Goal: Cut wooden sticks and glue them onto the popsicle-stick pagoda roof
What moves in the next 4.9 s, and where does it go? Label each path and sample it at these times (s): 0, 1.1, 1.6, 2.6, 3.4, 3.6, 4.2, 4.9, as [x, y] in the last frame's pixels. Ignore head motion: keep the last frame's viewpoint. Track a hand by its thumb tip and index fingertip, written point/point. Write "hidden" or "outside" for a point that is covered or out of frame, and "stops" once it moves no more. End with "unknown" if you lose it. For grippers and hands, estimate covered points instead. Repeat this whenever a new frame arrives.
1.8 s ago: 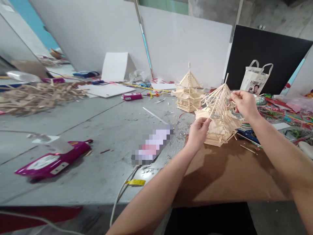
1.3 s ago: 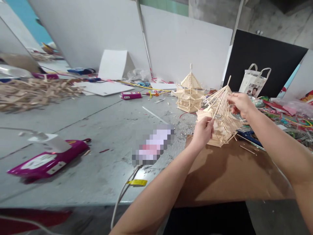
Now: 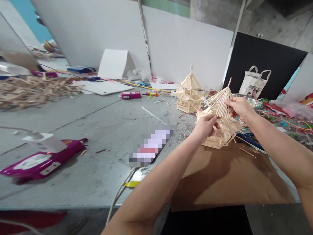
left hand: [218, 116]/[221, 119] [217, 117]/[221, 121] [217, 116]/[220, 120] [217, 116]/[220, 121] [216, 116]/[221, 120] [216, 117]/[220, 120] [218, 117]/[219, 121] [216, 118]/[215, 121]
right hand: [224, 100]/[225, 104] [224, 101]/[225, 106] [225, 102]/[225, 106] [234, 111]/[234, 109] [257, 120]/[258, 119] [262, 122]/[263, 122] [261, 124]/[260, 124] [254, 142]/[252, 142]

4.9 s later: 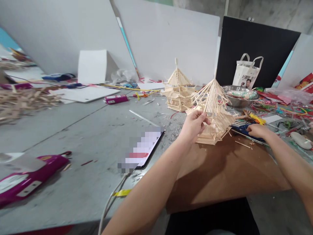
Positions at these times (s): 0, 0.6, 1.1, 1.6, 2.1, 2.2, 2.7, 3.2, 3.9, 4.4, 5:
thin wooden stick: [208, 97] [208, 97] [208, 97] [215, 105] [235, 144] [235, 142] [231, 132] [224, 125] [221, 121] [223, 122] [223, 119]
blue-handled cutter: [245, 131] [243, 130] [254, 124] [269, 115] [272, 119] [272, 118] [274, 118] [274, 118] [249, 126] [250, 129] [236, 133]
left hand: [206, 114]/[204, 117] [206, 113]/[204, 117] [208, 113]/[203, 118] [213, 121]/[208, 127] [225, 152]/[224, 156] [225, 150]/[224, 155] [224, 142]/[223, 146] [218, 133]/[218, 137] [220, 134]/[218, 138] [221, 135]/[219, 140] [218, 134]/[216, 138]

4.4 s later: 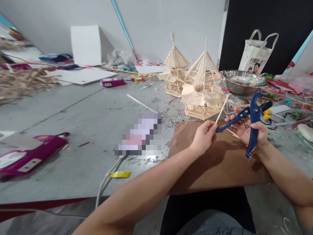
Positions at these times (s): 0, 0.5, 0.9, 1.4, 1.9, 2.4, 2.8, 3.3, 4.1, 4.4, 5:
thin wooden stick: [222, 109] [222, 106] [233, 113] [233, 115] [233, 115] [236, 115] [237, 117] [238, 119] [237, 118] [236, 119] [237, 120]
blue-handled cutter: [253, 116] [235, 122] [231, 126] [228, 131] [227, 130] [229, 129] [228, 129] [228, 130] [227, 130] [227, 130] [227, 133]
left hand: [219, 124]/[216, 129] [216, 122]/[214, 126] [221, 129]/[217, 133] [220, 133]/[218, 134] [222, 132]/[218, 133] [221, 130]/[217, 138] [223, 130]/[223, 135] [223, 131]/[223, 137] [223, 131]/[225, 135] [224, 132]/[220, 140] [222, 133]/[219, 139]
right hand: [251, 125]/[240, 115] [236, 130]/[234, 115] [235, 136]/[229, 120] [233, 140]/[226, 125] [233, 141]/[226, 127] [234, 140]/[230, 132] [233, 140]/[227, 129] [232, 141]/[228, 131] [232, 141]/[226, 127] stops

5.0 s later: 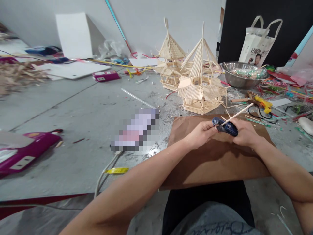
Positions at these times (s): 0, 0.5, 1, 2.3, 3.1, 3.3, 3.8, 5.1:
thin wooden stick: [237, 114] [235, 110] [236, 113] [236, 114] [236, 112] [235, 113] [231, 112] [223, 122]
blue-handled cutter: [226, 127] [225, 124] [226, 126] [226, 127] [226, 126] [226, 124] [231, 117] [235, 119]
left hand: [221, 127]/[218, 134] [221, 124]/[222, 125] [221, 127]/[217, 133] [223, 127]/[218, 135] [222, 126]/[219, 132] [223, 126]/[220, 133] [220, 124]/[217, 132] [218, 130]/[215, 136]
right hand: [231, 137]/[225, 124] [230, 134]/[226, 124] [231, 136]/[224, 124] [230, 136]/[225, 124] [231, 135]/[226, 125] [232, 134]/[224, 121] [231, 125]/[233, 112] [222, 129]/[225, 130]

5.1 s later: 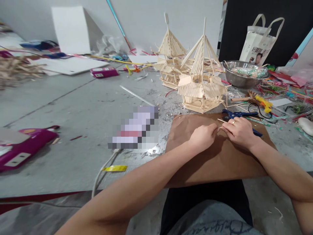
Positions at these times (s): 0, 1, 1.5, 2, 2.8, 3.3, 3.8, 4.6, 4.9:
thin wooden stick: [223, 121] [223, 121] [207, 125] [192, 67] [194, 53] [194, 54] [202, 56] [202, 54] [204, 56]
short wooden stick piece: hidden [217, 131] [211, 128] [204, 124] stops
left hand: [218, 129]/[215, 135] [215, 132]/[215, 134] [220, 133]/[218, 136] [187, 79]/[188, 85] [190, 63]/[186, 74] [191, 61]/[188, 75] [201, 64]/[200, 78] stops
right hand: [222, 128]/[225, 129] [228, 124]/[224, 117] [222, 133]/[216, 117] [237, 109]/[233, 104] [201, 51]/[202, 55] [196, 55]/[200, 60] [202, 56]/[212, 63] unknown

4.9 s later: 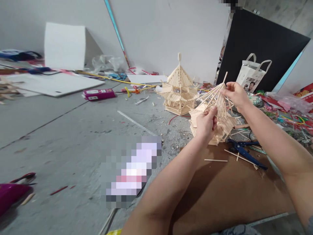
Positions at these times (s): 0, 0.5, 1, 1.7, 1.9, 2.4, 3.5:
right hand: [220, 90]/[226, 85] [227, 89]/[232, 91] [220, 94]/[227, 86] [217, 96]/[220, 92] stops

